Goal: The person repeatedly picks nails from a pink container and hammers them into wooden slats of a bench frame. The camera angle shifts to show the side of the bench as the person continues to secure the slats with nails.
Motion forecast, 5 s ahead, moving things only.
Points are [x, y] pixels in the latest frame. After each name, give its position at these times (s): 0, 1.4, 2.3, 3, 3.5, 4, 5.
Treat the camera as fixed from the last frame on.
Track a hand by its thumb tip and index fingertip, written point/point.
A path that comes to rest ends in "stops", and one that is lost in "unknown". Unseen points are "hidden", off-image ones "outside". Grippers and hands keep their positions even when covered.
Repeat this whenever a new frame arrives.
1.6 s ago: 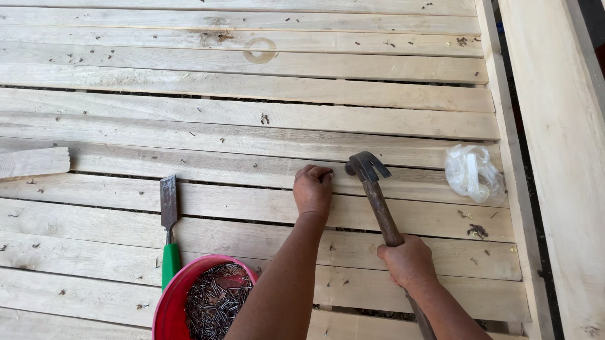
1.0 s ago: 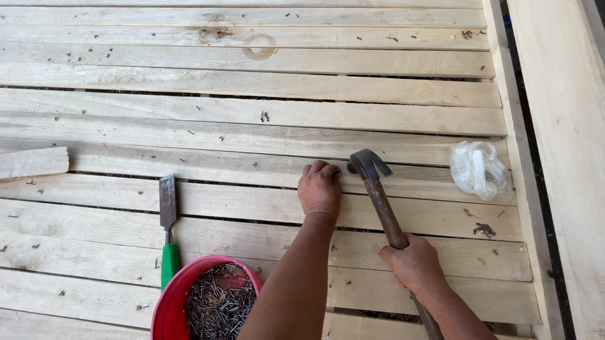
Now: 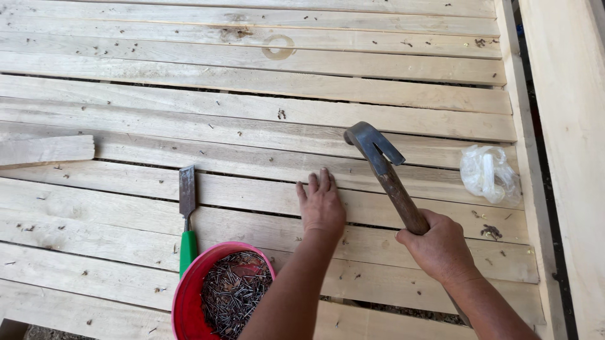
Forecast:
claw hammer with wooden handle: [405, 205] [402, 219] [403, 211] [408, 213] [408, 218] [410, 226] [398, 213]
small metal nail: hidden hidden hidden [262, 259] [264, 242] [324, 165] [350, 158]
left hand: [329, 199]/[326, 173] [338, 190]/[335, 171] [280, 269]/[275, 252] [258, 256]/[263, 248] [261, 238]/[268, 228] [328, 167]/[335, 161] [348, 159]/[349, 158]
right hand: [400, 237]/[409, 236] [393, 245]/[400, 255] [394, 236]/[400, 240] [397, 235]/[404, 243] [398, 239]/[406, 247] [392, 246]/[400, 255] [386, 240]/[392, 247]

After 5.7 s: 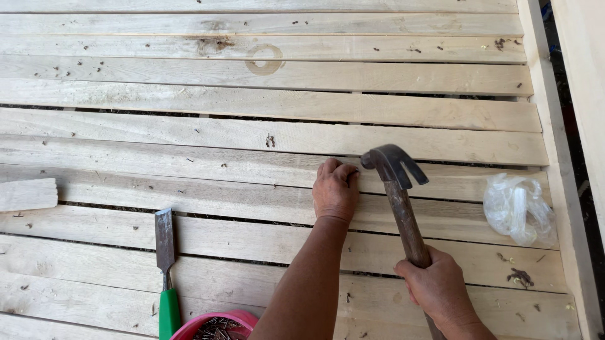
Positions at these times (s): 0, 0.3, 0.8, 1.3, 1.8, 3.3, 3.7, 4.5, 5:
claw hammer with wooden handle: [411, 236] [403, 235] [419, 228] [407, 214] [412, 225] outside outside outside outside
pink container of nails: [216, 328] [216, 328] [216, 328] [216, 328] [216, 328] [239, 312] [276, 323] [272, 315] [268, 286]
left hand: [357, 173]/[355, 172] [354, 173]/[351, 173] [336, 200]/[336, 169] [340, 196]/[338, 171] [340, 193]/[339, 169] [284, 304]/[283, 280] [311, 327]/[310, 287] [310, 301]/[315, 293] [300, 272]/[297, 264]
right hand: [397, 266]/[406, 274] [399, 268]/[408, 273] [408, 259]/[417, 268] [401, 250]/[409, 256] [392, 257]/[398, 266] outside outside outside outside

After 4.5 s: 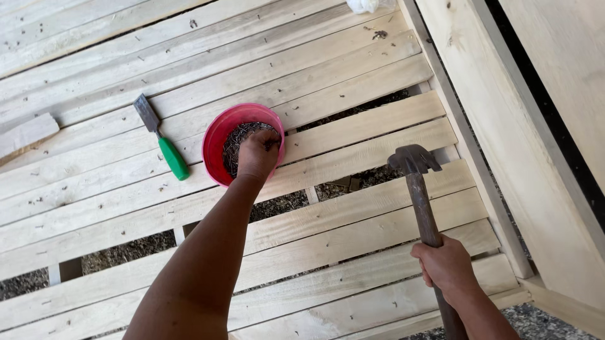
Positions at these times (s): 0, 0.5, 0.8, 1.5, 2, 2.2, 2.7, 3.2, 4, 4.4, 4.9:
claw hammer with wooden handle: [426, 224] [441, 246] [441, 248] [423, 239] [432, 238] [446, 254] [481, 300] [488, 326] [462, 328] [457, 331] [453, 334]
pink container of nails: [244, 146] [239, 144] [238, 141] [225, 143] [241, 123] [246, 120] [260, 112] [275, 109] hidden hidden hidden
left hand: [275, 144]/[278, 138] [264, 136]/[261, 134] [268, 134]/[270, 120] [253, 130]/[255, 113] [266, 127]/[266, 108] [270, 123]/[269, 106] [273, 106]/[272, 103] [291, 83]/[292, 75] [514, 248]/[516, 245] [509, 254]/[512, 254] [510, 258]/[510, 256]
right hand: [414, 250]/[419, 257] [425, 267]/[428, 275] [423, 266]/[428, 274] [413, 266]/[417, 266] [414, 256]/[419, 268] [425, 269]/[430, 282] [454, 311]/[459, 325] [458, 323]/[454, 337] outside/[434, 339] outside outside

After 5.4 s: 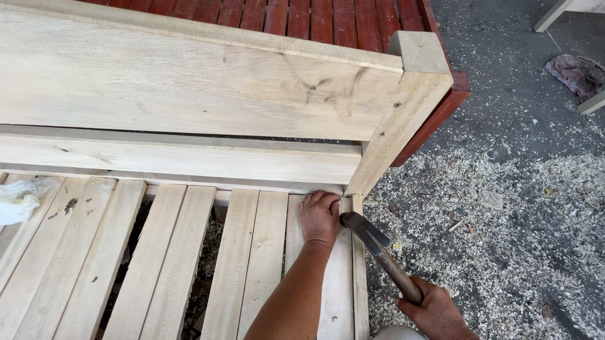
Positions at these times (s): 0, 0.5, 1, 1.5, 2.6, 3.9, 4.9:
claw hammer with wooden handle: [395, 272] [416, 271] [398, 260] [396, 255] [388, 242] [355, 225] [345, 227]
pink container of nails: hidden hidden hidden hidden hidden outside [112, 291]
left hand: [338, 201]/[338, 199] [342, 206]/[341, 203] [340, 206]/[339, 203] [333, 211]/[334, 206] [327, 225]/[331, 221] [125, 338]/outside [171, 258]/[179, 244]
right hand: [400, 302]/[404, 294] [412, 302]/[419, 296] [396, 290]/[402, 283] [389, 281]/[395, 277] [390, 273]/[391, 264] [364, 259]/[372, 251] [359, 258]/[365, 256]

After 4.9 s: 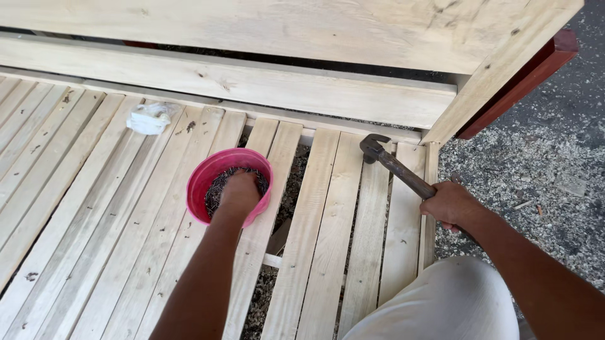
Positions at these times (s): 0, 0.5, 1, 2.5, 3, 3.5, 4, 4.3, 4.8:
claw hammer with wooden handle: [412, 180] [410, 184] [410, 183] [438, 196] [434, 191] [429, 186] [429, 182] [422, 185] [428, 182]
small metal nail: hidden hidden [246, 180] [379, 148] [375, 152] [373, 152] [373, 152] hidden hidden
left hand: [254, 185]/[259, 176] [256, 189]/[260, 183] [248, 176]/[250, 171] [374, 148]/[375, 145] [374, 153]/[375, 149] [365, 156]/[369, 154] [363, 161]/[368, 159] [365, 160]/[369, 158] [357, 163]/[359, 157]
right hand: [423, 210]/[428, 210] [419, 212]/[422, 211] [419, 212]/[425, 211] [441, 224]/[445, 222] [436, 217]/[438, 211] [434, 210]/[436, 208] [431, 209]/[432, 206] [427, 209]/[428, 205] [433, 207]/[433, 199]

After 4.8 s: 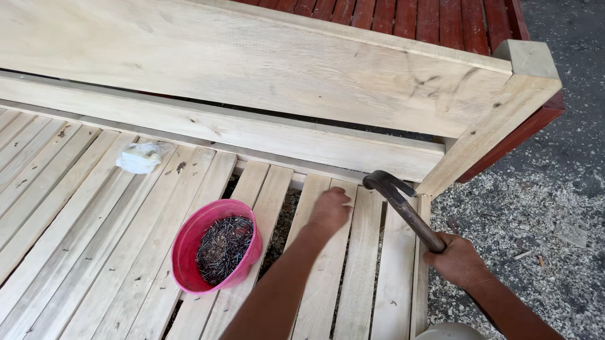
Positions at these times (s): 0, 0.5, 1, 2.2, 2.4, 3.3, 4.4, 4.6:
small metal nail: hidden hidden hidden [247, 219] [249, 220] [239, 206] [347, 190] [350, 191]
left hand: [350, 206]/[351, 201] [237, 220]/[229, 217] [254, 223]/[254, 221] [247, 218]/[246, 206] [247, 219]/[246, 211] [239, 206]/[238, 199] [349, 186]/[349, 185] [350, 189]/[351, 186]
right hand: [427, 257]/[427, 247] [429, 253]/[432, 244] [431, 253]/[437, 245] [427, 260]/[430, 257] [429, 258]/[434, 257] [428, 258]/[433, 256] [423, 266]/[426, 261] [422, 267]/[425, 262]

